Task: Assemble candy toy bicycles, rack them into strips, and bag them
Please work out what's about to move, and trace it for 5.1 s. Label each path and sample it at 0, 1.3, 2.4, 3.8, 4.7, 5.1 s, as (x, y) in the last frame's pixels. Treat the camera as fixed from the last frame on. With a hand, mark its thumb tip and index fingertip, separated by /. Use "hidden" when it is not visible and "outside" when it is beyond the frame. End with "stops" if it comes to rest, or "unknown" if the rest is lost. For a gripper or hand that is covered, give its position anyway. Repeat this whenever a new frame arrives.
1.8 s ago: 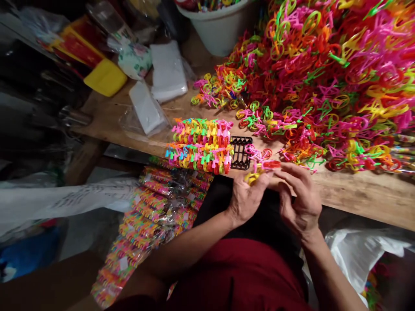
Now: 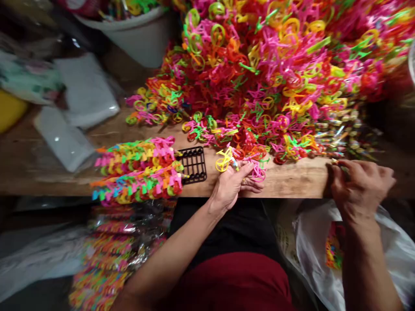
yellow and pink toy bicycle with red wheel: (230, 159) (227, 170) (229, 186) (151, 132) (98, 111) (147, 125)
pink toy bicycle with red wheel: (255, 171) (249, 187) (252, 203) (181, 148) (172, 154) (172, 154)
left hand: (261, 163)/(255, 168) (253, 184)/(251, 190) (253, 195)/(251, 205) (149, 140)/(162, 132) (120, 115)/(134, 108) (168, 121)/(188, 132)
right hand: (332, 166)/(337, 162) (256, 192)/(254, 183) (258, 209)/(253, 204) (184, 155)/(182, 157) (180, 155)/(171, 143) (160, 151)/(156, 152)

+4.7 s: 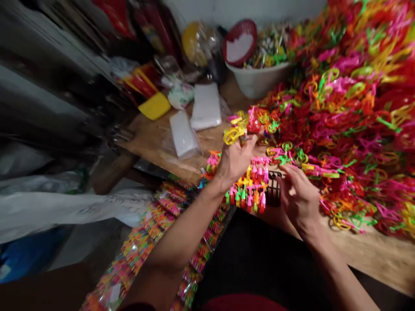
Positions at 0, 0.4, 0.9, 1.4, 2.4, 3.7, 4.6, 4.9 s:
yellow and pink toy bicycle with red wheel: (241, 128) (286, 149) (306, 206) (275, 197) (268, 197) hidden hidden hidden
left hand: (256, 134)/(262, 131) (314, 154)/(313, 164) (276, 156)/(280, 149) (265, 159)/(274, 152) (263, 198)/(262, 183) (267, 177)/(275, 165) (240, 171)/(244, 156) (241, 173)/(244, 152)
right hand: (277, 176)/(274, 163) (286, 173)/(282, 173) (289, 205)/(285, 202) (273, 204)/(268, 201) (275, 188)/(270, 183) (269, 197)/(260, 195) (256, 158)/(258, 158) (280, 183)/(281, 184)

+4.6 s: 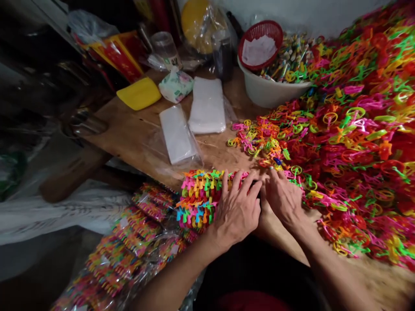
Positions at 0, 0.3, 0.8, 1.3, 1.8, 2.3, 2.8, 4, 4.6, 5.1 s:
yellow toy bicycle with red wheel: hidden (275, 198) (281, 199) (258, 182) (250, 175) hidden hidden hidden (254, 187) (254, 187)
pink toy bicycle with blue wheels: (276, 161) (276, 161) (276, 161) (276, 161) (276, 161) (276, 161) (278, 200) hidden (261, 212) (261, 211)
left hand: (258, 198)/(261, 181) (258, 200)/(262, 177) (254, 189)/(254, 168) (249, 189)/(251, 170) (253, 180)/(254, 163) (254, 179)/(255, 174) (254, 178)/(257, 171) (256, 179)/(255, 176) (269, 185)/(260, 166) (250, 189)/(259, 170)
right hand: (269, 180)/(268, 178) (291, 208)/(289, 207) (280, 206)/(278, 204) (258, 189)/(251, 187) (254, 188)/(245, 185) (273, 170)/(269, 171) (274, 209)/(274, 209) unknown

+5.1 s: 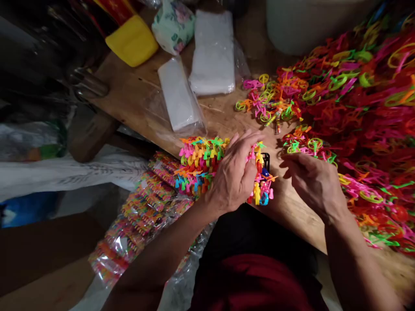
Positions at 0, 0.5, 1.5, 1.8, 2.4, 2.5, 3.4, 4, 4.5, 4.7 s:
orange toy bicycle with pink and yellow wheels: hidden hidden hidden hidden (284, 176) (290, 175) (261, 157) stops
left hand: (254, 161)/(270, 138) (264, 167)/(277, 154) (268, 180)/(268, 166) (269, 179)/(273, 164) (266, 167)/(268, 141) (265, 169)/(269, 142) (257, 155)/(267, 119) (278, 171)/(281, 132) (268, 179)/(271, 144) (272, 180)/(270, 143)
right hand: (288, 164)/(280, 159) (271, 177)/(265, 175) (312, 97)/(313, 117) (308, 171)/(306, 163) (290, 187)/(286, 184) (291, 186)/(288, 182) (265, 161)/(259, 165) (262, 162)/(258, 161) (261, 159)/(257, 164) (263, 158)/(258, 164)

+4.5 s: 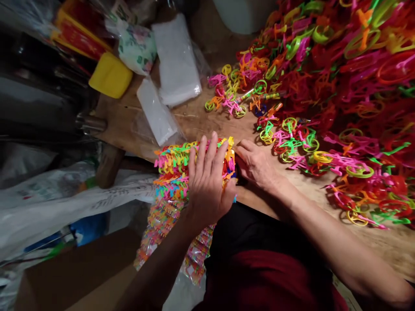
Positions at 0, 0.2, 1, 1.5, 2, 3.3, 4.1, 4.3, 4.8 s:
orange toy bicycle with pink and yellow wheels: (231, 154) (231, 154) (227, 149) (225, 146) stops
pink toy bicycle with lime wheels: hidden hidden (232, 94) (233, 129) (255, 164) (241, 189) (235, 195) stops
left hand: (235, 177)/(229, 141) (239, 178)/(228, 140) (228, 148)/(231, 144) (181, 140)/(190, 108) (228, 144)/(235, 142) (241, 191)/(250, 177) (247, 197)/(241, 182) (246, 199)/(239, 184) (244, 196)/(239, 183)
right hand: (236, 156)/(235, 162) (237, 155)/(235, 162) (241, 97)/(237, 105) (250, 134)/(244, 134) (253, 170)/(250, 170) (248, 191)/(237, 183) (252, 140)/(244, 139) (214, 90)/(216, 98) (231, 92)/(228, 91)

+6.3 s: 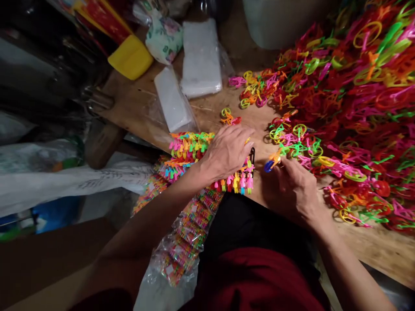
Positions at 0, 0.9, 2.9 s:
orange toy bicycle with dark blue wheel: (274, 161) (254, 154) hidden
left hand: (251, 143)/(254, 133) (253, 140)/(258, 131) (154, 128)/(149, 124)
right hand: (277, 170)/(273, 166) (254, 154)/(254, 159) (165, 106)/(170, 100)

